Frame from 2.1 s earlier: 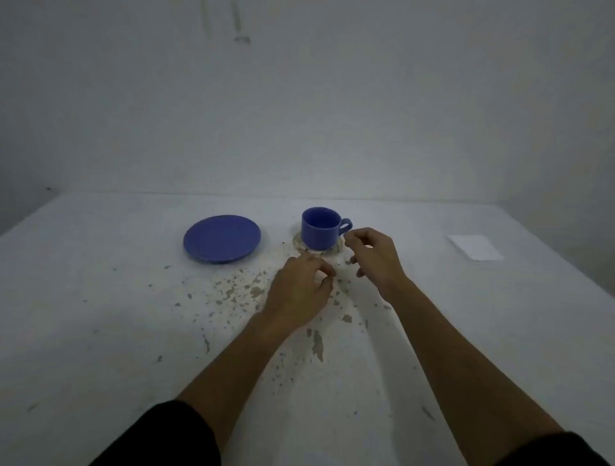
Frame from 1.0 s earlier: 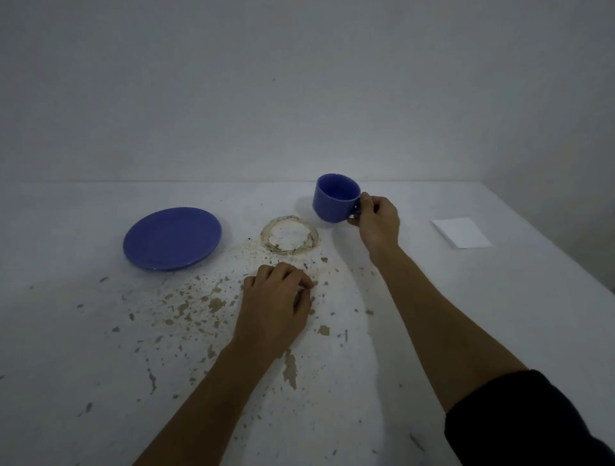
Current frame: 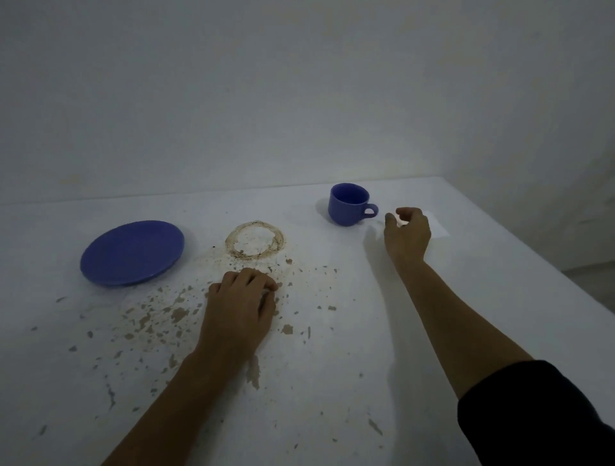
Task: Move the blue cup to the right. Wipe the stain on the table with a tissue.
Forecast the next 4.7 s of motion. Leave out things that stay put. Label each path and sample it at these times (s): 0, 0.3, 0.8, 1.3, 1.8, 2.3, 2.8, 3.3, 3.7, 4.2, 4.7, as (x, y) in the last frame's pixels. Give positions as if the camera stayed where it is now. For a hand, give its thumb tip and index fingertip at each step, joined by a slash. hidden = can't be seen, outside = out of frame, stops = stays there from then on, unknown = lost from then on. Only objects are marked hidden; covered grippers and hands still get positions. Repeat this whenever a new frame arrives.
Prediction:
white tissue: (434, 225) (416, 222) (382, 223) (256, 265) (285, 251) (282, 244) (286, 245) (287, 243) (276, 245) (263, 243) (253, 248)
left hand: (268, 292)/(269, 286) (265, 295)/(268, 289) (267, 290)/(271, 286) (245, 267)/(222, 240) (238, 273)/(235, 255) (251, 290)/(250, 274) (253, 289)/(251, 275) (253, 289)/(251, 275) (253, 288)/(251, 274) (236, 284)/(233, 270) (229, 281)/(224, 270)
right hand: (391, 213)/(400, 209) (410, 233)/(417, 234) (388, 235)/(385, 237) (271, 253)/(264, 256) (290, 239)/(293, 238) (274, 259)/(271, 243) (282, 266)/(273, 244) (283, 261)/(273, 239) (267, 269)/(258, 247) (255, 266)/(241, 250) (240, 277)/(231, 264)

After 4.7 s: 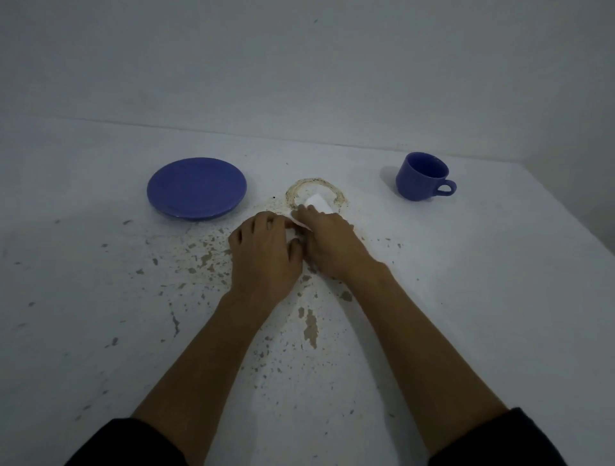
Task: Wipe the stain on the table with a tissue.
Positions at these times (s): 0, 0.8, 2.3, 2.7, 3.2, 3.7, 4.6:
white tissue: (316, 206) (334, 191) (341, 199) (347, 197) (347, 192) (339, 188) (328, 190)
right hand: (303, 234)/(294, 219) (337, 189)/(333, 179) (353, 204)/(343, 191) (349, 215)/(341, 198) (344, 210)/(334, 195) (336, 210)/(326, 197) (329, 210)/(313, 196)

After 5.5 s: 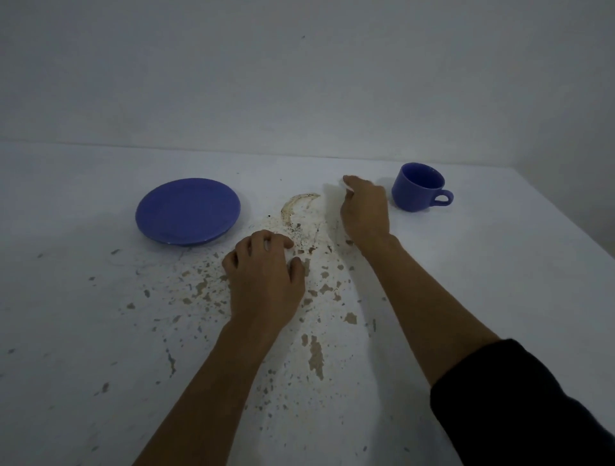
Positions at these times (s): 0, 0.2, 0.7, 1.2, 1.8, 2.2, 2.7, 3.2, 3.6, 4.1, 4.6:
white tissue: (346, 187) (327, 199) (325, 188) (304, 196) (322, 183) (292, 204) (303, 208) (304, 209) (298, 213) (284, 202) (267, 218)
right hand: (354, 193)/(347, 181) (323, 218)/(310, 205) (320, 202)/(310, 199) (314, 210)/(302, 207) (329, 188)/(319, 179) (305, 212)/(289, 207) (311, 226)/(299, 218) (305, 226)/(296, 216) (303, 218)/(299, 208) (294, 200)/(293, 205) (277, 217)/(271, 214)

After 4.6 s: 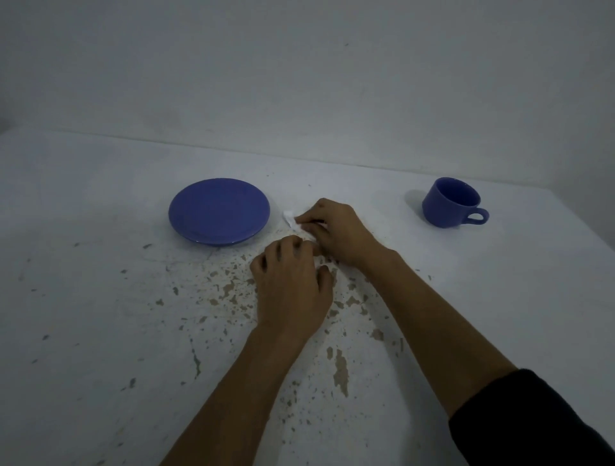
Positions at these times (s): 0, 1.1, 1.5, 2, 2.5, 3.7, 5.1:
white tissue: (296, 224) (322, 183) (290, 216) (357, 219) (341, 221) (358, 239) (341, 223)
left hand: (321, 264)/(313, 252) (315, 247)/(315, 264) (312, 248)/(315, 264) (321, 255)/(317, 272) (288, 272)/(306, 251) (305, 267)/(315, 252) (307, 264)/(315, 259)
right hand: (307, 223)/(300, 219) (341, 193)/(330, 198) (305, 217)/(290, 216) (370, 222)/(357, 218) (356, 237)/(339, 236) (362, 230)/(363, 227) (351, 227)/(340, 220)

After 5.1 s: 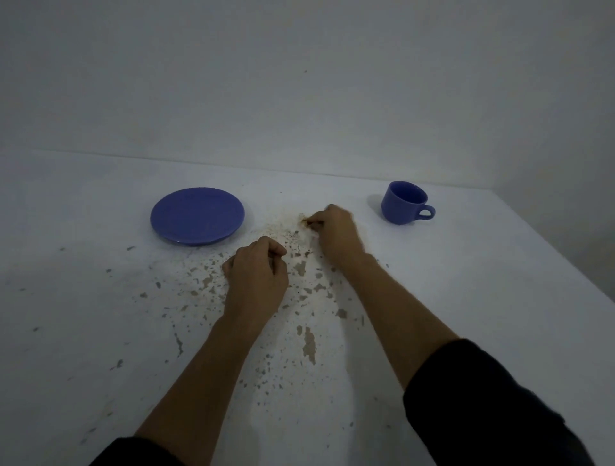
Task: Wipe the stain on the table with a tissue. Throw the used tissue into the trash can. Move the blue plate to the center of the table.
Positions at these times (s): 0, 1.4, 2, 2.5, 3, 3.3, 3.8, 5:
white tissue: (309, 223) (598, 440) outside hidden hidden hidden hidden hidden
blue plate: (197, 215) (197, 215) (197, 215) (197, 215) (197, 215) (197, 215) (197, 215) (308, 227)
left hand: (278, 256)/(285, 252) (559, 452)/(582, 460) outside outside (391, 369)/(397, 366) (235, 332)/(241, 325) (201, 254)/(175, 242) (280, 240)/(281, 230)
right hand: (318, 225)/(308, 220) (614, 451)/outside outside outside (472, 348)/(457, 336) (274, 299)/(264, 291) (255, 299)/(245, 292) (257, 300)/(249, 290)

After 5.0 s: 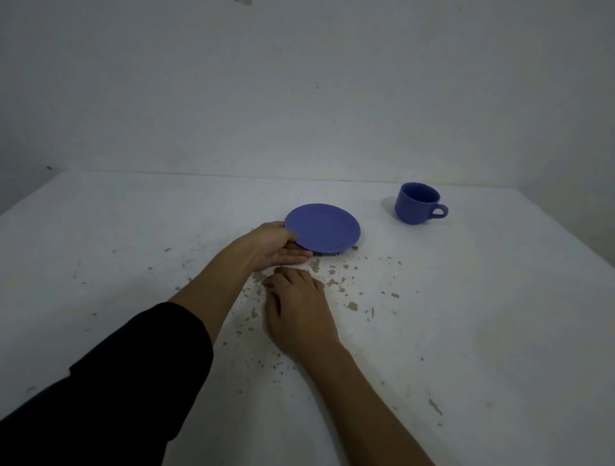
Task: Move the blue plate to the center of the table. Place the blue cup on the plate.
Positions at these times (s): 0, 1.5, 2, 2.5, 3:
blue cup: (417, 203) (416, 203) (391, 203) (324, 212) (326, 216)
left hand: (295, 240)/(297, 232) (330, 289)/(334, 286) stops
right hand: (273, 292)/(267, 284) (439, 204)/(443, 207) (419, 209)/(414, 211) (353, 209)/(348, 212) (356, 211)/(348, 214)

